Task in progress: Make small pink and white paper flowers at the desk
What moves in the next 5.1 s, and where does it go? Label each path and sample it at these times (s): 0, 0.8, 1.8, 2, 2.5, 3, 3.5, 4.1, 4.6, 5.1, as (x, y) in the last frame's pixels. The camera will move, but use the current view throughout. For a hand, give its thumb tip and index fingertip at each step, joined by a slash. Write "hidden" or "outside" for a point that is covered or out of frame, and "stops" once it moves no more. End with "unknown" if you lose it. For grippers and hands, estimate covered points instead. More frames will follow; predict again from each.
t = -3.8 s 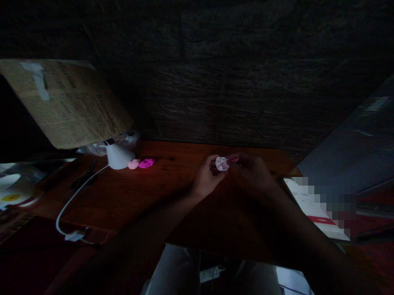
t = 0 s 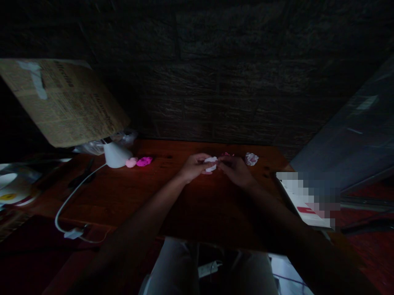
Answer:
left hand: (217, 165)/(214, 160) (209, 163)/(209, 162) (216, 164)/(217, 164) (216, 166)/(216, 167) (217, 167)/(216, 165) (221, 172)/(222, 166) (221, 170)/(224, 166) (222, 168)/(222, 167) (224, 172)/(224, 168) (218, 166)/(223, 166)
right hand: (216, 163)/(213, 165) (219, 160)/(217, 157) (218, 163)/(217, 162) (217, 165)/(217, 162) (216, 168)/(215, 163) (215, 169)/(213, 163) (215, 167)/(213, 160) (218, 165)/(215, 160) (216, 164)/(216, 156) (218, 163)/(218, 160)

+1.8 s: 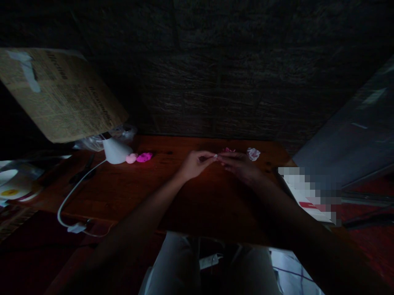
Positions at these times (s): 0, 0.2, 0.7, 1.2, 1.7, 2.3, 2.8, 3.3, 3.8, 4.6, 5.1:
small rolled white paper strip: (216, 157) (216, 159) (216, 159) hidden hidden (218, 160) (218, 162) (218, 160) (213, 154) (204, 146) (208, 151)
left hand: (217, 159)/(218, 159) (217, 161)/(217, 162) (218, 162)/(217, 160) (222, 167)/(223, 161) (222, 165)/(225, 161) (223, 163)/(223, 162) (225, 167)/(224, 163) (219, 161)/(224, 162) (222, 165)/(224, 158) (211, 147)/(209, 147) (216, 154)/(211, 154)
right hand: (218, 158)/(217, 157) (218, 160)/(217, 157) (217, 163)/(216, 158) (215, 164)/(214, 158) (215, 162)/(213, 155) (218, 160)/(216, 155) (217, 159)/(217, 151) (218, 158)/(218, 155) (217, 161)/(216, 148) (202, 169)/(202, 174) (210, 163)/(208, 161)

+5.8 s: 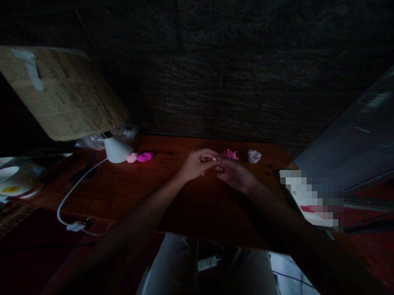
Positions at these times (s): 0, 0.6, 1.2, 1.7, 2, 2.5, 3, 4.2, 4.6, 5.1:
left hand: (220, 163)/(219, 156) (220, 160)/(220, 155) (221, 162)/(218, 149) (219, 158)/(218, 148) (218, 157)/(218, 150) (218, 157)/(217, 148) (220, 160)/(212, 155) (217, 156)/(219, 156) (217, 157)/(220, 158) (217, 154)/(224, 153)

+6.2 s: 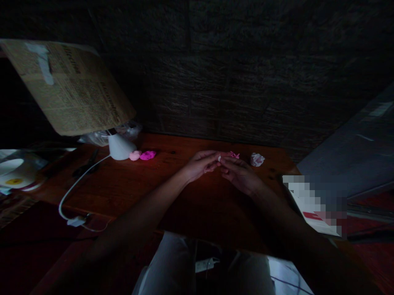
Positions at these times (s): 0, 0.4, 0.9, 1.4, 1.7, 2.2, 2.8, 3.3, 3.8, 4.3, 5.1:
left hand: (222, 154)/(227, 156) (222, 156)/(228, 155) (222, 155)/(227, 155) (223, 158)/(222, 161) (221, 156)/(225, 156) (220, 157)/(222, 157) (218, 158)/(219, 159) (222, 160)/(223, 159) (220, 155)/(223, 154) stops

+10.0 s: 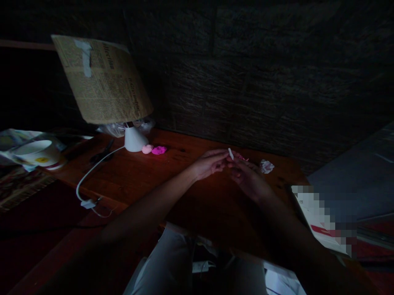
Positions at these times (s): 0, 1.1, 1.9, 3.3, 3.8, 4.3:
crumpled white paper sheet: hidden (214, 163) (223, 161) (212, 156) (210, 174) hidden
small rolled white paper strip: (231, 153) (224, 179) stops
small torn white paper scrap: hidden hidden hidden (237, 160) (233, 163) (232, 166)
left hand: (231, 155)/(235, 155) (217, 166)/(219, 162) (228, 164)/(227, 157) (216, 152)/(216, 150) (220, 167)/(224, 165) (234, 174)/(234, 167)
right hand: (234, 159)/(230, 158) (226, 176)/(227, 180) (229, 166)/(225, 166) (237, 161)/(234, 161) (233, 164)/(230, 160) (231, 166)/(235, 163)

